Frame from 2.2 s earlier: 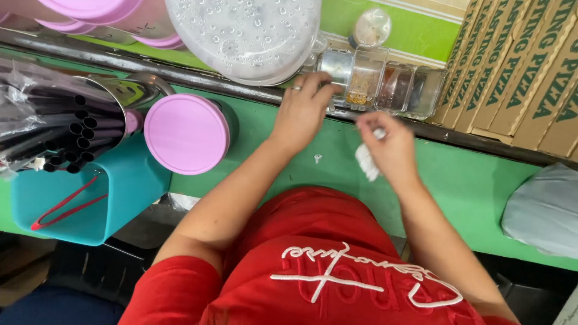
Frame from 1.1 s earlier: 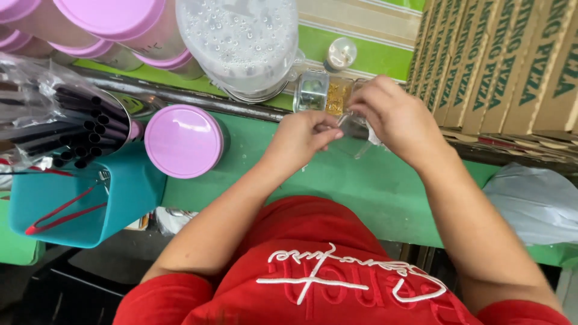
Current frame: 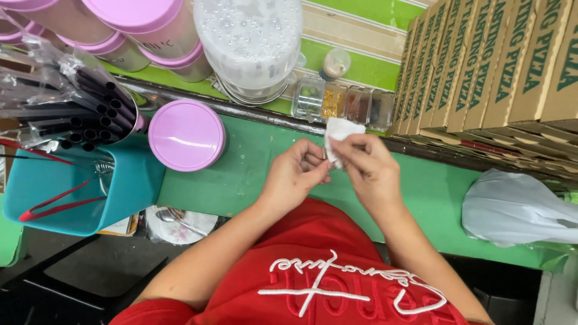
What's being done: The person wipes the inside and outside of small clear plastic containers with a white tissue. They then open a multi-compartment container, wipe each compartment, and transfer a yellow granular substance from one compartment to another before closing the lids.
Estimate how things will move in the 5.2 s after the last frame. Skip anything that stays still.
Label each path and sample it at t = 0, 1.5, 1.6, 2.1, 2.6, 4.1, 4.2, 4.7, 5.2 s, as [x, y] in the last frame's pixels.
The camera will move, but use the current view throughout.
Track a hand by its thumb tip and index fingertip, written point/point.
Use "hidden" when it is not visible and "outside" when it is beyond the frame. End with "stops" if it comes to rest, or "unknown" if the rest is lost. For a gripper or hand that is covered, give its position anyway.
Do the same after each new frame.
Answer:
white tissue: [341, 135] [378, 128] [376, 128] [335, 138] [351, 115] [313, 146] [326, 136] [301, 153] [304, 155]
small clear plastic lid: [331, 153] [343, 142] [344, 144] [319, 142] [314, 145] [299, 139] [299, 140] [296, 133] [300, 138]
left hand: [330, 164]/[324, 159] [328, 157]/[321, 155] [329, 155]/[321, 153] [296, 113]/[330, 119] [276, 116]/[325, 114] [274, 119]/[297, 103] [276, 117]/[297, 100] [280, 122]/[297, 95] [282, 122]/[306, 100]
right hand: [339, 151]/[333, 144] [390, 127]/[391, 124] [403, 124]/[402, 119] [333, 158]/[336, 151] [355, 124]/[356, 118] [319, 171]/[302, 152] [319, 164]/[305, 143] [314, 166]/[302, 153] [316, 163]/[303, 157]

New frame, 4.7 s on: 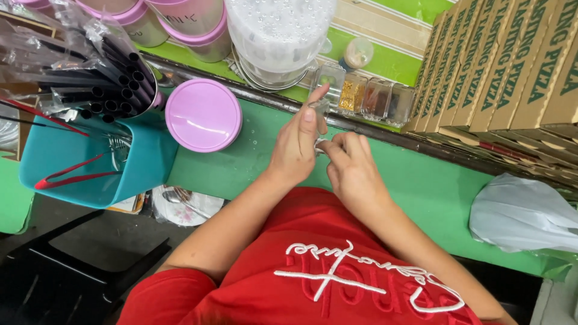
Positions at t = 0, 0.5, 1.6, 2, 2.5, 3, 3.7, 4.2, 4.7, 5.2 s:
white tissue: [321, 145] [324, 148] [368, 134] [367, 136] [378, 127] [374, 125] [373, 120] [370, 117] [376, 115] [361, 125]
small clear plastic lid: [318, 125] [323, 129] [343, 154] [347, 154] [348, 150] [351, 146] [356, 146] [357, 144] [348, 147] [341, 151]
left hand: [306, 112]/[324, 86] [308, 112]/[334, 91] [335, 130]/[360, 133] [342, 132]/[362, 139] [342, 126]/[363, 130] [347, 135]/[360, 131] [348, 137]/[362, 129] [351, 136]/[362, 127] [337, 127]/[356, 128] [327, 120]/[359, 127]
right hand: [333, 159]/[322, 145] [336, 157]/[323, 150] [379, 149]/[366, 134] [359, 142]/[367, 134] [371, 135]/[368, 129] [370, 131]/[370, 131] [368, 134]/[376, 141] [367, 134]/[380, 156] [375, 124]/[385, 136] [361, 131]/[367, 126]

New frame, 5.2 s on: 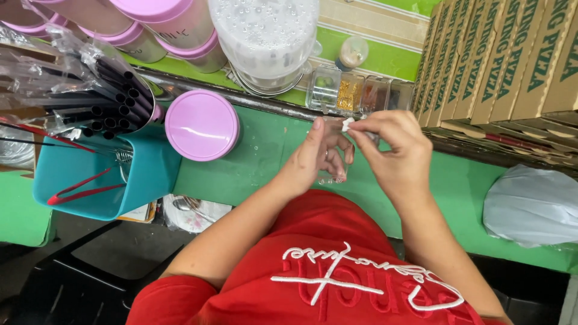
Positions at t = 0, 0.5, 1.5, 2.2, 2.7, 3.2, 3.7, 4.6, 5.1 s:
white tissue: [349, 125] [324, 158] [377, 151] [385, 157] [357, 127] [361, 135] [336, 129] [353, 153] [350, 156]
small clear plastic lid: [333, 152] [327, 137] [339, 146] [342, 152] [344, 146] [350, 134] [342, 143] [342, 135] [342, 136]
left hand: [315, 122]/[352, 127] [312, 124]/[334, 113] [326, 120]/[357, 119] [335, 123]/[357, 112] [317, 116]/[352, 103] [329, 132]/[354, 111] [333, 134]/[351, 124] [325, 133]/[353, 112] [323, 136]/[353, 116]
right hand: [350, 131]/[354, 126] [329, 153]/[329, 154] [396, 128]/[394, 126] [400, 136]/[402, 128] [360, 134]/[354, 124] [361, 121]/[363, 119] [339, 134]/[341, 131] [350, 128]/[348, 128] [350, 127]/[348, 128]

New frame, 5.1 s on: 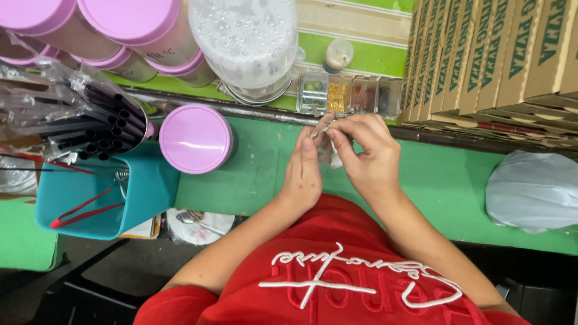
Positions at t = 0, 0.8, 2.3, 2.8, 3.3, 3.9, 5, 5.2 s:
white tissue: [335, 155] [307, 176] [233, 275] outside outside outside outside outside
small clear plastic lid: [325, 137] [314, 160] [222, 277] outside outside outside outside outside
clear multi-compartment container: [350, 96] [350, 96] [350, 96] [350, 96] [350, 96] [350, 96] [336, 120] [334, 117]
left hand: [306, 138]/[335, 117] [306, 146]/[324, 148] [225, 276]/[225, 248] outside/[285, 319] outside outside outside outside
right hand: [332, 127]/[330, 128] [306, 177]/[300, 167] [287, 184]/[292, 178] [255, 273]/[254, 269] outside outside [329, 176]/[307, 121] [330, 176]/[304, 124]

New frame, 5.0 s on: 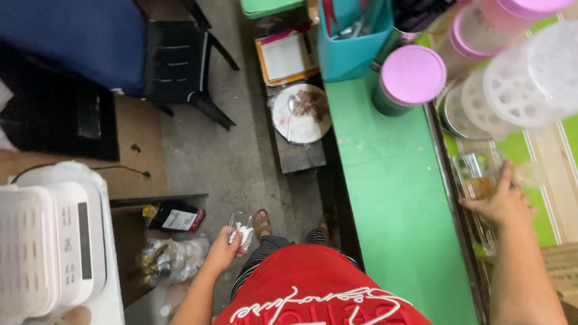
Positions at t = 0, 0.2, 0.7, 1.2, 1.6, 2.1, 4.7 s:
white tissue: [241, 237] [232, 246] [222, 251] [224, 204] [192, 144] [143, 94] outside
small clear plastic lid: [239, 229] [229, 239] [220, 242] [220, 198] [188, 135] [133, 84] outside
clear multi-compartment container: [483, 199] [488, 195] [482, 196] [487, 211] [347, 155] [230, 41] outside
left hand: [240, 234]/[237, 235] [230, 244]/[227, 246] [221, 247]/[218, 248] [225, 197]/[222, 195] [187, 143]/[188, 133] [142, 85]/[145, 81] outside
right hand: [458, 201]/[511, 161] [459, 201]/[508, 158] [459, 193]/[510, 153] [464, 210]/[517, 152] [291, 160]/[315, 85] [179, 26]/outside [215, 26]/[217, 26]

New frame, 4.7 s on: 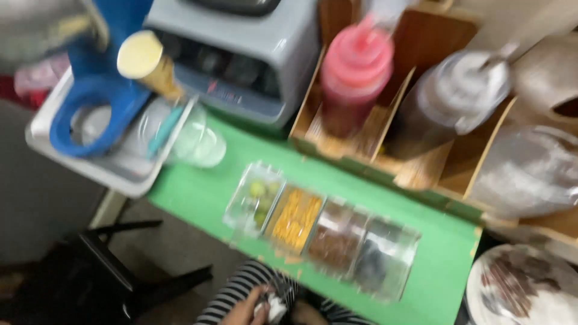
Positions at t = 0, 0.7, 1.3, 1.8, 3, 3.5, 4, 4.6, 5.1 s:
white tissue: [274, 308] outside outside outside outside outside outside outside outside
small clear plastic lid: [269, 303] outside outside outside outside outside outside outside outside
left hand: [268, 305]/[270, 289] outside outside outside outside outside outside outside outside
right hand: [268, 304]/[266, 298] outside outside outside outside outside outside outside outside

